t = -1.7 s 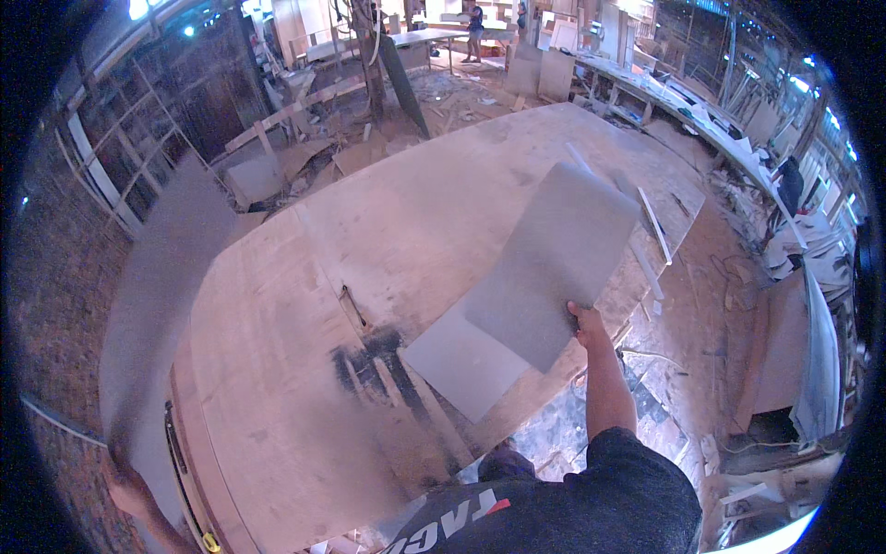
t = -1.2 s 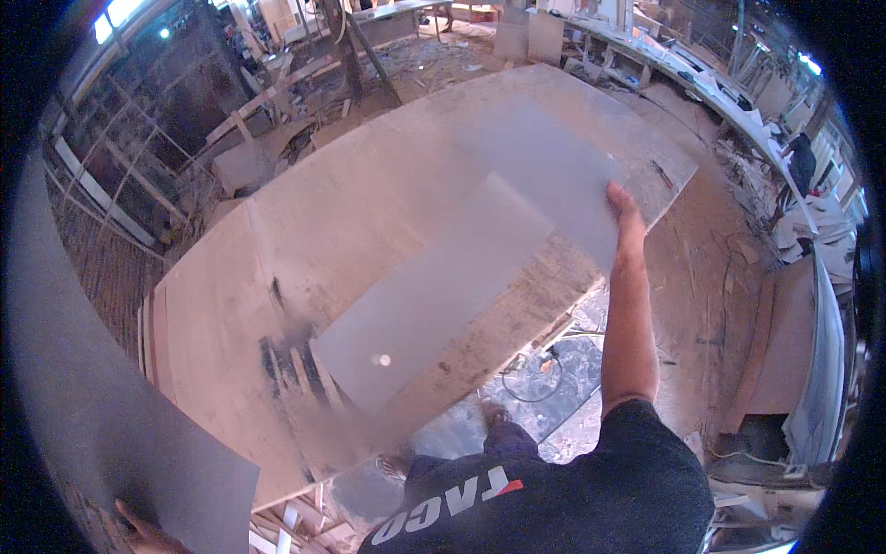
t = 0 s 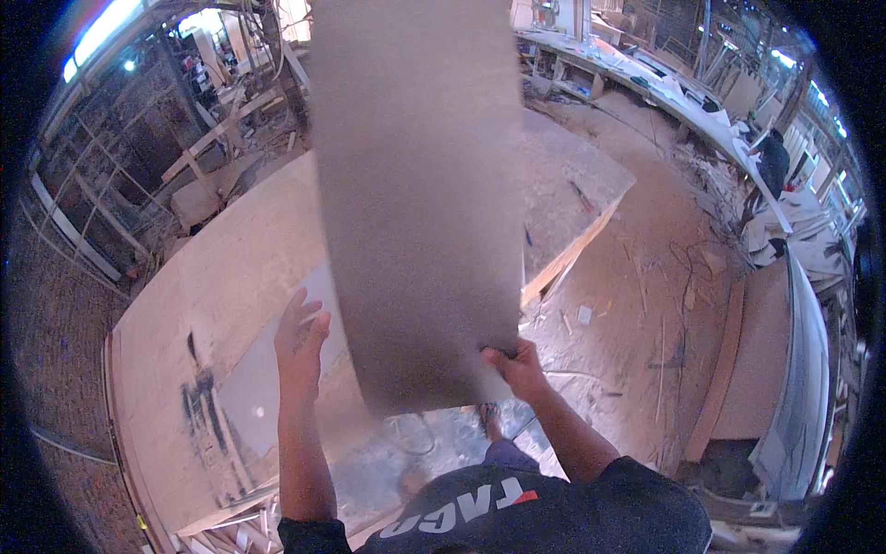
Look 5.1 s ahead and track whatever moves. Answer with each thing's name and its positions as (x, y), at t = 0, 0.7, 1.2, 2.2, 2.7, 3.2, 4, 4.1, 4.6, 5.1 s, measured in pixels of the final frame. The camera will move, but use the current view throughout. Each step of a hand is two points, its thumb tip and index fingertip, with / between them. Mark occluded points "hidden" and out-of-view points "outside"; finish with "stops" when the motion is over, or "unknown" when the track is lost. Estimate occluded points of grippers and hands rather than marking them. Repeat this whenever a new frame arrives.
grey laminate sheet: (419, 194) (591, 109) (566, 188) (524, 212) stops
long grey laminate sheet: (284, 353) (284, 353) (284, 353) (226, 340) (259, 409) (189, 481) (132, 494) (130, 492) (151, 473) (139, 468)
left hand: (321, 317)/(315, 304) (357, 436)/(353, 433) (319, 476)/(321, 482) (260, 449)/(263, 449) (229, 522)/(231, 517) (190, 544)/(192, 539) (155, 530)/(155, 528) (155, 525)/(155, 524) (181, 511)/(163, 490) (178, 506)/(171, 489)
right hand: (485, 353)/(484, 343) (624, 182)/(631, 183) (565, 244)/(571, 237) (448, 361)/(453, 350) (408, 316)/(413, 326) (336, 438)/(359, 441) (257, 473)/(254, 476) (248, 474)/(246, 477) (244, 481)/(247, 482) (234, 486)/(238, 486)

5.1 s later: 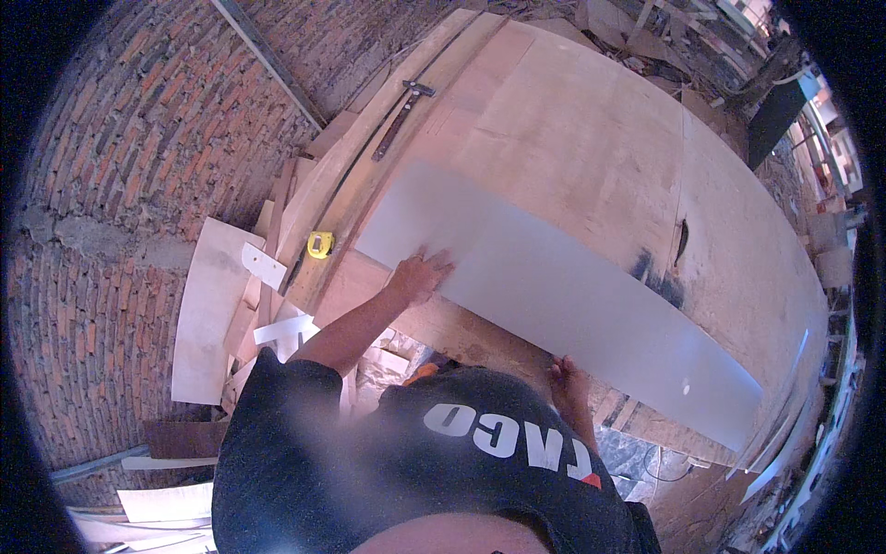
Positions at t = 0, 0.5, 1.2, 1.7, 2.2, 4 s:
long grey laminate sheet: (574, 298) (576, 305) (570, 287) (587, 274) (598, 264) (611, 225)
left hand: (434, 288)/(452, 263) (424, 282)/(441, 264) (434, 266)/(450, 250) (445, 243)/(458, 230) (453, 225)/(468, 211) (471, 185)/(491, 165)
right hand: (557, 364)/(556, 365) (559, 363)/(564, 341) (566, 346)/(568, 325) (576, 327)/(576, 306) (585, 304)/(584, 288) (603, 247)/(602, 236)

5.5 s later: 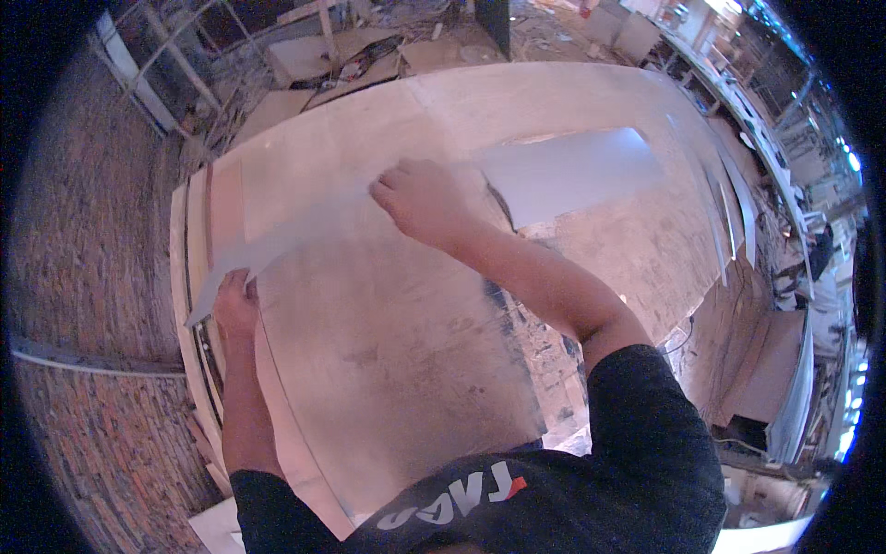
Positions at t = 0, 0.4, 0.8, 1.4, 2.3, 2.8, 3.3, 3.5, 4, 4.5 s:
long grey laminate sheet: (332, 222) (354, 126) (158, 149) (230, 432) (299, 514) outside outside outside (509, 531) (578, 237)
short grey laminate piece: (570, 173) (570, 173) (570, 173) (570, 173) (570, 173) (573, 169) (548, 180) (578, 184) (671, 194) (708, 226)
left hand: (251, 283)/(245, 269) (191, 332)/(180, 334) (156, 423)/(143, 416) outside/(269, 551) outside outside outside outside outside (710, 335)/(704, 339)
right hand: (395, 204)/(388, 197) (573, 278)/(569, 268) (691, 348)/(694, 345) (676, 323)/(678, 322) (691, 274)/(692, 276) (638, 169)/(643, 163) (625, 164)/(624, 158) (662, 174)/(660, 169) (702, 252)/(712, 243) (704, 396)/(718, 350)

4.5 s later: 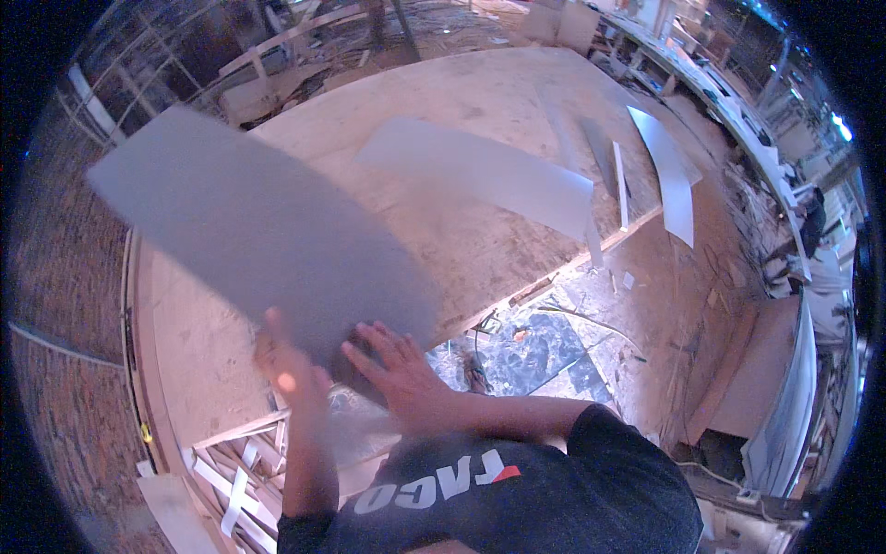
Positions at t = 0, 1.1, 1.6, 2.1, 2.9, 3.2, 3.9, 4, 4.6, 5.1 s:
long grey laminate sheet: (263, 235) (364, 243) stops
hammer: hidden (126, 346) (126, 346) (126, 346) (132, 335) (132, 327) (201, 389) stops
reddish-brown laminate strip: (150, 353) (150, 353) (150, 353) (150, 353) (150, 353) (150, 353) (150, 353) (150, 353) (154, 371) (149, 366)
left hand: (266, 311)/(285, 319) (417, 532)/(415, 534) (342, 525)/(342, 526) (287, 520)/(290, 522) (217, 518)/(215, 519) (182, 507)/(178, 505) (166, 441)/(159, 428) (165, 441)/(158, 427) (191, 483)/(195, 486) (175, 465)/(181, 468)
right hand: (372, 409)/(354, 342) (503, 274)/(503, 254) (349, 402)/(337, 396) (245, 380)/(244, 372) (140, 365)/(141, 353) (135, 349)/(137, 343) (228, 420)/(221, 409) (222, 425)/(215, 413) (195, 451)/(204, 444) (191, 433)/(193, 434)

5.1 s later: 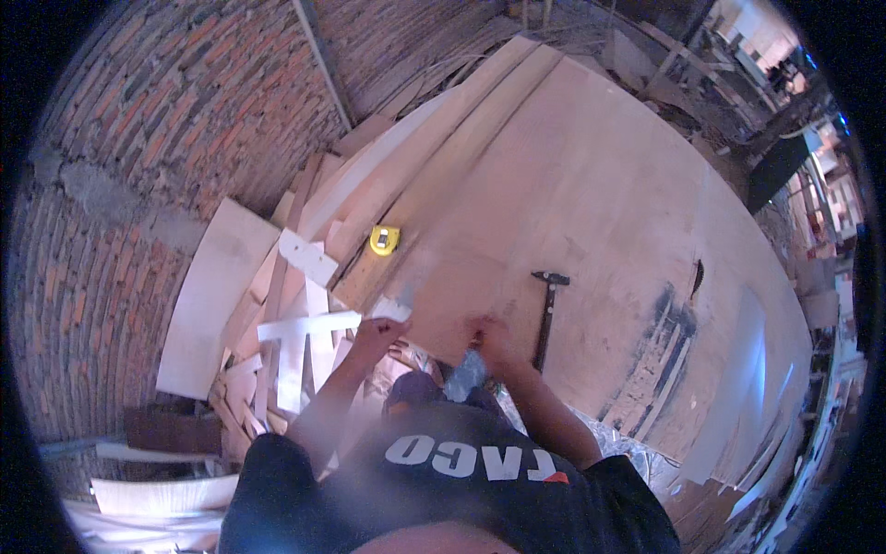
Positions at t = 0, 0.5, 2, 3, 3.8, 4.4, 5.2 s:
hammer: (547, 319) (547, 319) (547, 319) (657, 286) (496, 318) (462, 326) (480, 281)
yellow tape measure: (383, 240) (383, 240) (598, 344) stops
reddish-brown laminate strip: (505, 208) (612, 255) (609, 217) stops
wooden T-square fence: (440, 166) (437, 175) (432, 192) (489, 165) (487, 221) (489, 216) (494, 209)
left hand: (402, 324)/(401, 330) (371, 286)/(366, 261) (357, 287)/(360, 287) (368, 294)/(370, 263) (390, 356)/(372, 331) (405, 343)/(408, 345) (404, 343)/(407, 345)
right hand: (473, 324)/(470, 323) (621, 400)/(628, 391) (559, 354)/(577, 331) (640, 334)/(645, 327) (499, 334)/(502, 325) (471, 332)/(469, 313) (484, 294)/(488, 271)

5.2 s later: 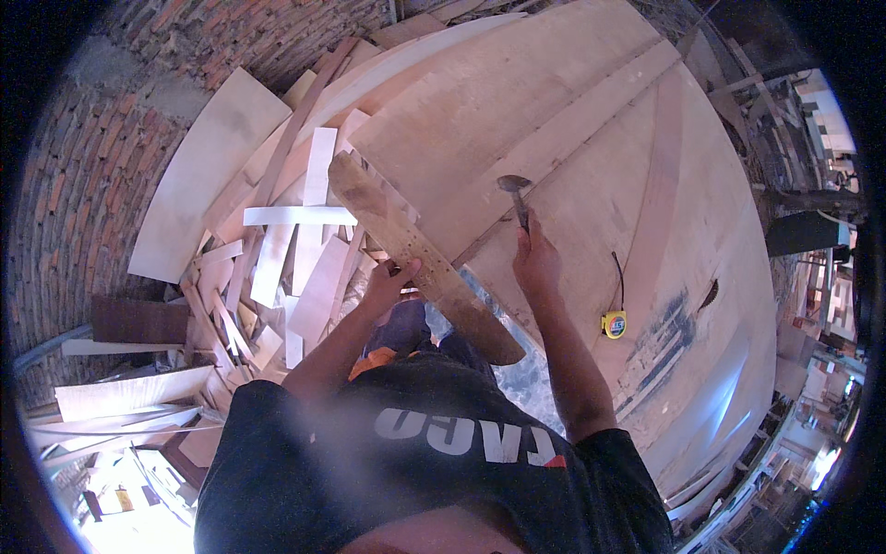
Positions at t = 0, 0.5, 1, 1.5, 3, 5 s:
hammer: (522, 217) (519, 227) (579, 196) (537, 125) (426, 202) (607, 371)
wooden T-square fence: (554, 145) (568, 135) (475, 126) (451, 146) (430, 154) (686, 226)
left hand: (416, 262)/(416, 263) (419, 258)/(422, 253) (279, 262)/(290, 257) (254, 293)/(260, 290) (255, 290)/(260, 286) (568, 349)/(615, 342)
right hand: (521, 233)/(532, 209) (521, 240)/(528, 222) (575, 209)/(590, 187) (537, 149)/(546, 119) (438, 217)/(424, 188) (556, 391)/(599, 376)

